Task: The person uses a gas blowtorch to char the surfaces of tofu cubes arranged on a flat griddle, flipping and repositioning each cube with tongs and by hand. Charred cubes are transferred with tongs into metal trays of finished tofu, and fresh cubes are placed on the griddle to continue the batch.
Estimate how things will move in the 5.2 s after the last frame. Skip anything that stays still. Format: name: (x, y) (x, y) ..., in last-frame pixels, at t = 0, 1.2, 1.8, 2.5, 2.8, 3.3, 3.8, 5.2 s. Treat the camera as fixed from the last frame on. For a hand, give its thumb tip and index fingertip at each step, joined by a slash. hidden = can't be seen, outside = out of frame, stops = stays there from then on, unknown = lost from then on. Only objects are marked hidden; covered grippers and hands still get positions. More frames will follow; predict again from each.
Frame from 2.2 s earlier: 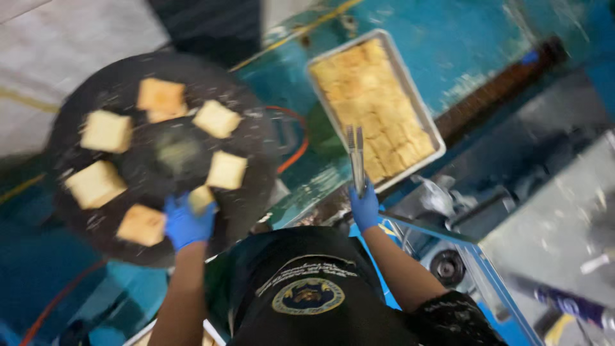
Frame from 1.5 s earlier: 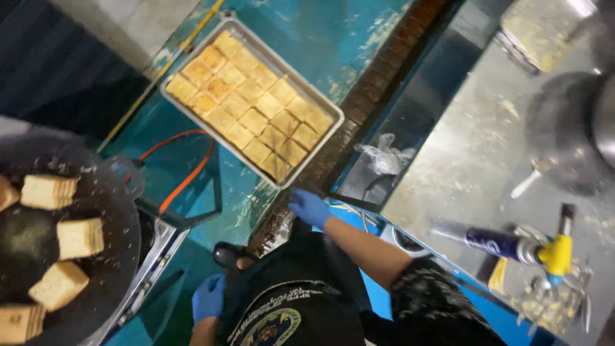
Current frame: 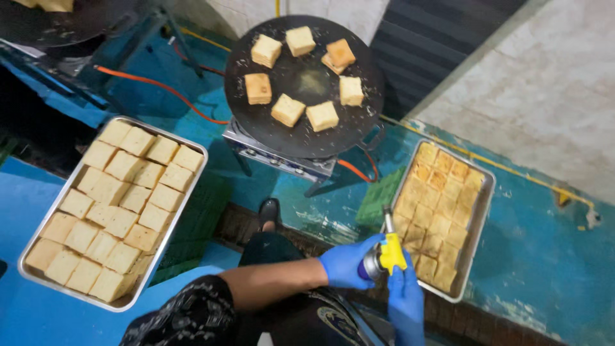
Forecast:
gas blowtorch with yellow head and purple canister: (379, 259) (295, 179) (300, 142) (281, 109) (275, 111) (283, 113) (286, 120) (285, 126)
left hand: (373, 287)/(385, 235) (298, 212)/(316, 163) (307, 163)/(303, 121) (206, 175)/(210, 177) (207, 170)/(212, 172) (204, 173)/(207, 178) (201, 176)/(205, 178) (190, 183)/(193, 178)
right hand: (396, 269)/(402, 251) (320, 201)/(342, 187) (295, 195)/(320, 177) (285, 150)/(311, 127) (278, 151)/(307, 129) (281, 150)/(316, 133) (282, 156)/(317, 140) (278, 160)/(315, 147)

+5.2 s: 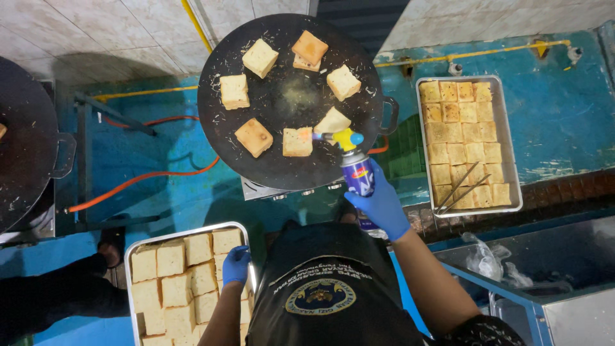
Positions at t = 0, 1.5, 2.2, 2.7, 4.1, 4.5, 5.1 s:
gas blowtorch with yellow head and purple canister: (357, 171) (354, 177) (376, 153) (383, 154) (380, 173) (382, 171) (386, 170)
left hand: (250, 250)/(249, 242) (251, 244)/(253, 238) (258, 237)/(260, 233) (257, 239)/(261, 234) (255, 237)/(257, 238) stops
right hand: (348, 196)/(369, 160) (345, 202)/(363, 166) (366, 176)/(387, 144) (371, 175)/(397, 144) (369, 193)/(392, 160) (370, 192)/(394, 161) (373, 188)/(398, 162)

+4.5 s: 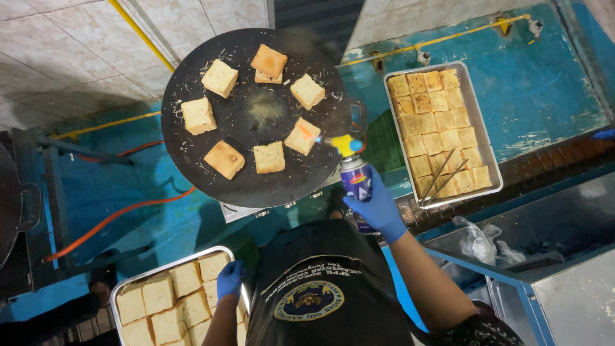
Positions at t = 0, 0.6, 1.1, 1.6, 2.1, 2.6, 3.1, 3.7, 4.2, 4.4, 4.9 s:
gas blowtorch with yellow head and purple canister: (356, 177) (360, 174) (354, 184) (347, 179) (346, 163) (363, 161) (359, 95) (368, 94) (367, 84) (375, 81) (358, 57)
left hand: (242, 257)/(245, 257) (240, 257)/(242, 256) (238, 258)/(240, 257) (239, 256)/(241, 256) (240, 258)/(240, 259) (253, 251)/(252, 250) (274, 226)/(272, 229) (280, 239)/(276, 240) (281, 238)/(278, 240) (280, 237)/(278, 238) (275, 239)/(272, 242)
right hand: (346, 199)/(367, 165) (350, 194)/(372, 165) (346, 205)/(365, 172) (340, 203)/(360, 167) (338, 186)/(356, 150) (362, 185)/(367, 149) (361, 117)/(362, 82) (372, 117)/(367, 84) (376, 108)/(370, 72) (384, 100)/(382, 91) (339, 101)/(334, 89)

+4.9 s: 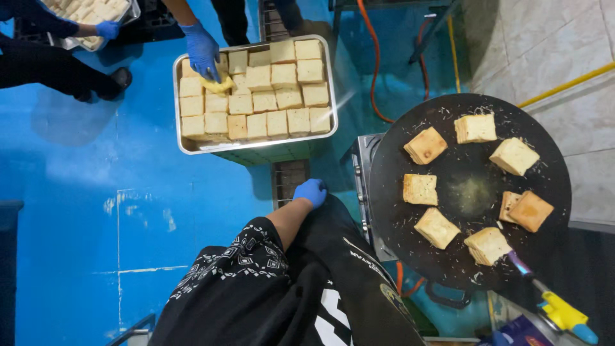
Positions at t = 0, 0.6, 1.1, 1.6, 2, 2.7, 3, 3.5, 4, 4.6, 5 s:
gas blowtorch with yellow head and purple canister: (531, 332) (513, 344) outside (491, 336) (527, 314) (534, 297) (544, 290) (544, 298) (563, 289) (553, 305) (564, 292)
left hand: (327, 190)/(324, 186) (337, 194)/(336, 191) (334, 194)/(333, 189) (333, 191)/(331, 187) (322, 190)/(320, 186) (318, 193)/(315, 189) stops
right hand: (473, 293)/(488, 291) (485, 338)/outside outside (462, 335)/(504, 340) (498, 312)/(541, 317) (505, 298)/(552, 299) (516, 289)/(563, 290) (513, 298)/(558, 299) (528, 287)/(579, 292) (520, 303)/(569, 307) (531, 290)/(579, 294)

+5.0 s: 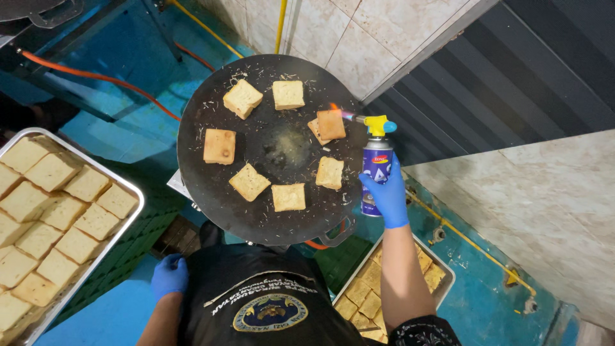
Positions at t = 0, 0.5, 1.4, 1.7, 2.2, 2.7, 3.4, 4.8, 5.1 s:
gas blowtorch with yellow head and purple canister: (378, 159) (381, 182) (371, 155) (364, 168) (354, 188) (320, 165) (305, 142) (290, 124) (307, 125)
left hand: (183, 256)/(179, 252) (187, 251)/(182, 247) (176, 262)/(168, 259) (175, 253)/(168, 248) (160, 214)/(155, 209) (125, 194)/(124, 189) (114, 188)/(114, 185) (108, 183)/(108, 179) (107, 182)/(108, 177)
right hand: (362, 177)/(386, 151) (366, 200)/(391, 175) (355, 173)/(379, 148) (349, 186)/(375, 160) (332, 199)/(365, 185) (299, 176)/(336, 164) (282, 155)/(315, 141) (268, 137)/(306, 122) (283, 135)/(319, 122)

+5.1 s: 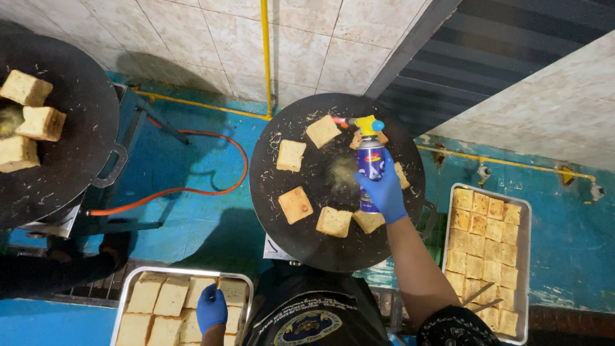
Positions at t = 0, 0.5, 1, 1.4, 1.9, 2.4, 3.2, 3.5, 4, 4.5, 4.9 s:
gas blowtorch with yellow head and purple canister: (371, 157) (364, 181) (373, 175) (365, 184) (365, 186) (342, 196) (345, 191) (340, 179) (335, 182) (333, 189) (351, 178)
left hand: (219, 284)/(214, 280) (223, 282)/(220, 276) (221, 284)/(218, 279) (222, 282)/(218, 276) (221, 283)/(217, 277) (226, 282)/(222, 275) (227, 291)/(222, 286) (228, 289)/(222, 283) (228, 293)/(223, 287) (228, 294)/(224, 288) (231, 292)/(227, 285)
right hand: (357, 176)/(378, 149) (353, 202)/(374, 172) (359, 193)/(378, 169) (352, 203)/(371, 175) (352, 202)/(369, 178) (335, 218)/(351, 186) (338, 214)/(348, 179) (333, 204)/(344, 170) (331, 207)/(339, 171) (331, 213)/(338, 178) (344, 199)/(354, 170)

